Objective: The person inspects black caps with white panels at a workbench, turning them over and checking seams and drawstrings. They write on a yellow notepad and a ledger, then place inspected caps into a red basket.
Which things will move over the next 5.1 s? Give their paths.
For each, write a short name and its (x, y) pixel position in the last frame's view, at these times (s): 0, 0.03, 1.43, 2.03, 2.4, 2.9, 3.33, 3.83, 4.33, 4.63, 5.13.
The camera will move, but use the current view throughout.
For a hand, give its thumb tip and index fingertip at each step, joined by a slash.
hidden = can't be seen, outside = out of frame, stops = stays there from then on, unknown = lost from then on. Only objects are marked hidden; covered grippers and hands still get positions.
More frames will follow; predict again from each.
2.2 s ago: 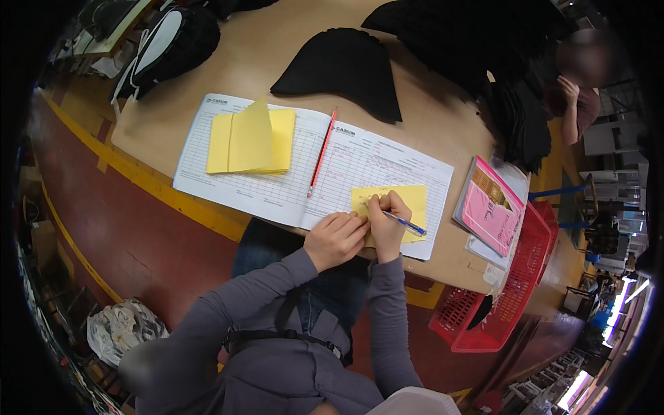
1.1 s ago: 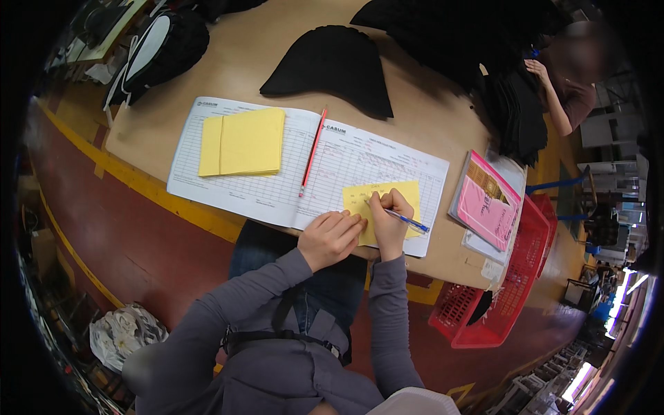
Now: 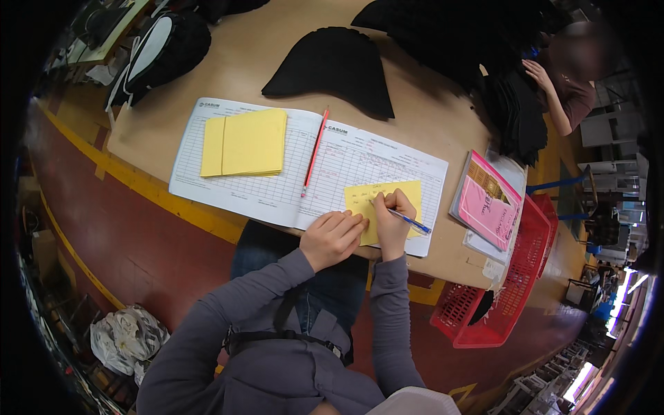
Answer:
yellow note sheet: (382, 212) (382, 211) (380, 209) (380, 209) (380, 209) (381, 231) stops
blue ballpoint pen: (403, 217) (403, 216) (431, 204) (436, 205) (437, 205) (461, 213) stops
left hand: (356, 233)/(365, 221) (356, 232)/(365, 220) (351, 230)/(362, 220) (351, 229)/(362, 219) (350, 229)/(362, 219) (347, 234)/(354, 230) stops
right hand: (379, 194)/(392, 212) (380, 193)/(392, 211) (406, 187)/(418, 201) (409, 185)/(419, 199) (413, 184)/(422, 198) (463, 185)/(457, 198) (460, 186)/(457, 194) stops

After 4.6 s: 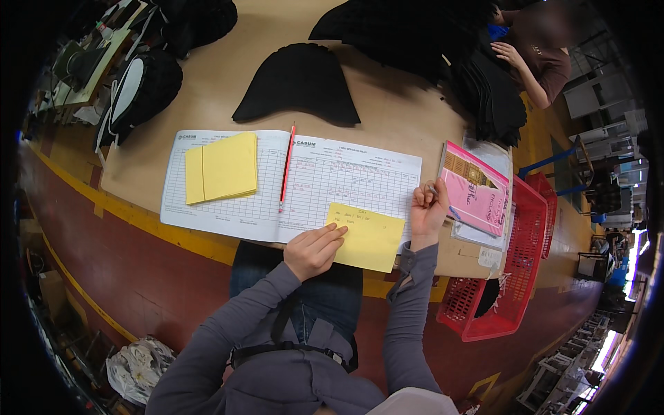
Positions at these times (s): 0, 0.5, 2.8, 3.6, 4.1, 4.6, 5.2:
yellow note sheet: (365, 237) (365, 237) (364, 238) (363, 213) stops
right hand: (439, 179)/(438, 189) (439, 179)/(438, 187) (440, 179)/(438, 188) (440, 177)/(438, 186) (439, 177)/(438, 185) (439, 175)/(437, 183) (423, 174)/(427, 179)

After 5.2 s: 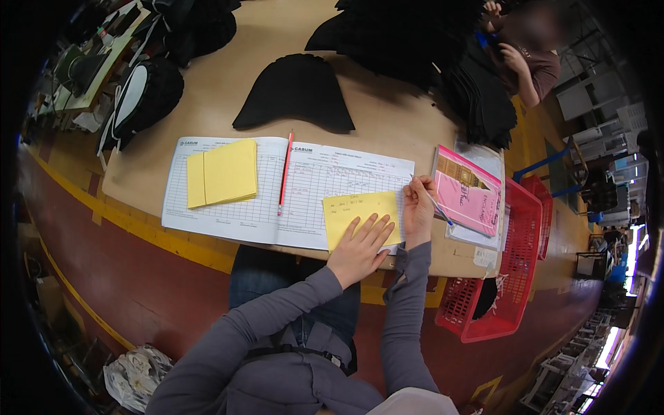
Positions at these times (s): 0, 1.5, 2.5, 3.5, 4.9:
blue ballpoint pen: (436, 205) (418, 212) (416, 212) (418, 210) (411, 192)
right hand: (417, 177)/(421, 182) (394, 195)/(403, 209) (397, 195)/(406, 208) (399, 195)/(407, 207) (421, 189)/(430, 178)

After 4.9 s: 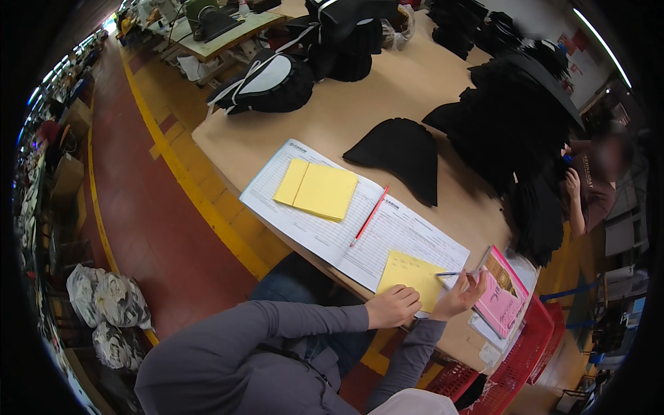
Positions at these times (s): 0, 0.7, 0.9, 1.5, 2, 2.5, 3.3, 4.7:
yellow note sheet: (411, 279) (420, 277) (422, 279) (433, 282) (433, 287) (432, 293) (398, 212) (412, 217)
blue ballpoint pen: (458, 274) (486, 279) (464, 276) (441, 278) (447, 288) (449, 284) (383, 212) (383, 212)
stack of black fabric panels with white patch: (267, 85) (267, 85) (267, 85) (267, 85) (267, 85) (267, 85) (267, 85) (302, 88)
white tie strap: (244, 83) (244, 83) (244, 83) (244, 83) (244, 83) (244, 83) (244, 83) (298, 95)
left hand: (411, 313)/(414, 306) (410, 312)/(416, 306) (410, 314)/(415, 307) (358, 305)/(373, 303) (346, 278)/(358, 273) (358, 274)/(368, 267) (349, 245)/(350, 233) (241, 65)/(253, 78)
right hand: (466, 275)/(477, 268) (470, 271)/(484, 264) (463, 269)/(470, 261) (436, 295)/(447, 284) (438, 301)/(455, 291) (438, 302)/(453, 296) (399, 240)/(416, 226) (424, 271)/(435, 262)

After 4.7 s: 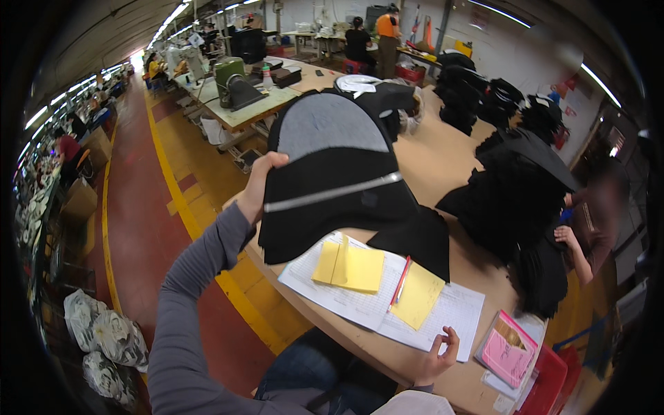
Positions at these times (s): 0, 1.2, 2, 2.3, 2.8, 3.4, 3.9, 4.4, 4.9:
stack of black fabric panels with white patch: (332, 182) (412, 344) (403, 313) (408, 308) (402, 311) (369, 298) (372, 296) (404, 316) (428, 340)
white tie strap: (334, 193) (420, 311) (377, 381) (391, 382) (372, 360) (375, 355) (371, 352) (375, 366) (425, 327)
left hand: (280, 157)/(291, 170) (383, 315)/(405, 328) (377, 317)/(396, 320) (374, 312)/(394, 318) (373, 305)/(397, 313) (379, 305)/(400, 306) (375, 301)/(395, 302) (360, 282)/(387, 293) (388, 307)/(413, 321)
right hand: (438, 338)/(448, 329) (380, 380)/(392, 369) (377, 377)/(376, 379) (405, 380)/(381, 384) (364, 367)/(367, 360) (382, 368)/(365, 371) (368, 376)/(358, 380) (383, 403)/(376, 408) (385, 382)/(386, 373)

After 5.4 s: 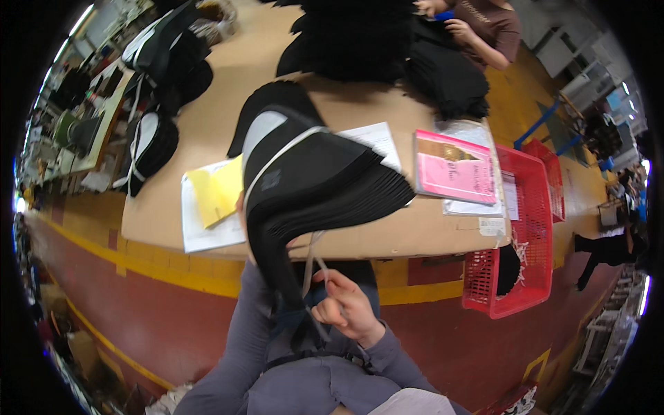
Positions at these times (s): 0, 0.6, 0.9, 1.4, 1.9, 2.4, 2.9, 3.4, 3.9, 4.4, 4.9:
stack of black fabric panels with white patch: (309, 187) (305, 183) (294, 175) (221, 148) (313, 213) (324, 219) (329, 227) (355, 234) (358, 235) (323, 239) (292, 232)
smaller stack of black fabric panels: hidden hidden hidden hidden hidden hidden hidden (380, 228) (386, 229) (416, 228) (531, 243)
white tie strap: (313, 254) (315, 255) (307, 252) (338, 194) (438, 263) (396, 251) stops
left hand: (283, 216)/(279, 193) (261, 205)/(271, 204) (245, 203)/(255, 193) (188, 194)/(191, 170) (239, 203)/(274, 193) (312, 200)/(308, 193) (323, 204)/(327, 192) (371, 264)/(344, 198) (356, 260)/(349, 208) (311, 248)/(296, 205) (261, 249)/(258, 215)
right hand: (328, 285)/(313, 278) (339, 273)/(315, 253) (401, 285)/(341, 320) (439, 304)/(429, 338) (482, 264)/(479, 243) (460, 249)/(459, 237) (359, 241)/(370, 217) (361, 245)/(378, 212) (365, 252)/(381, 213) (435, 239)/(433, 228) (534, 253)/(540, 237)

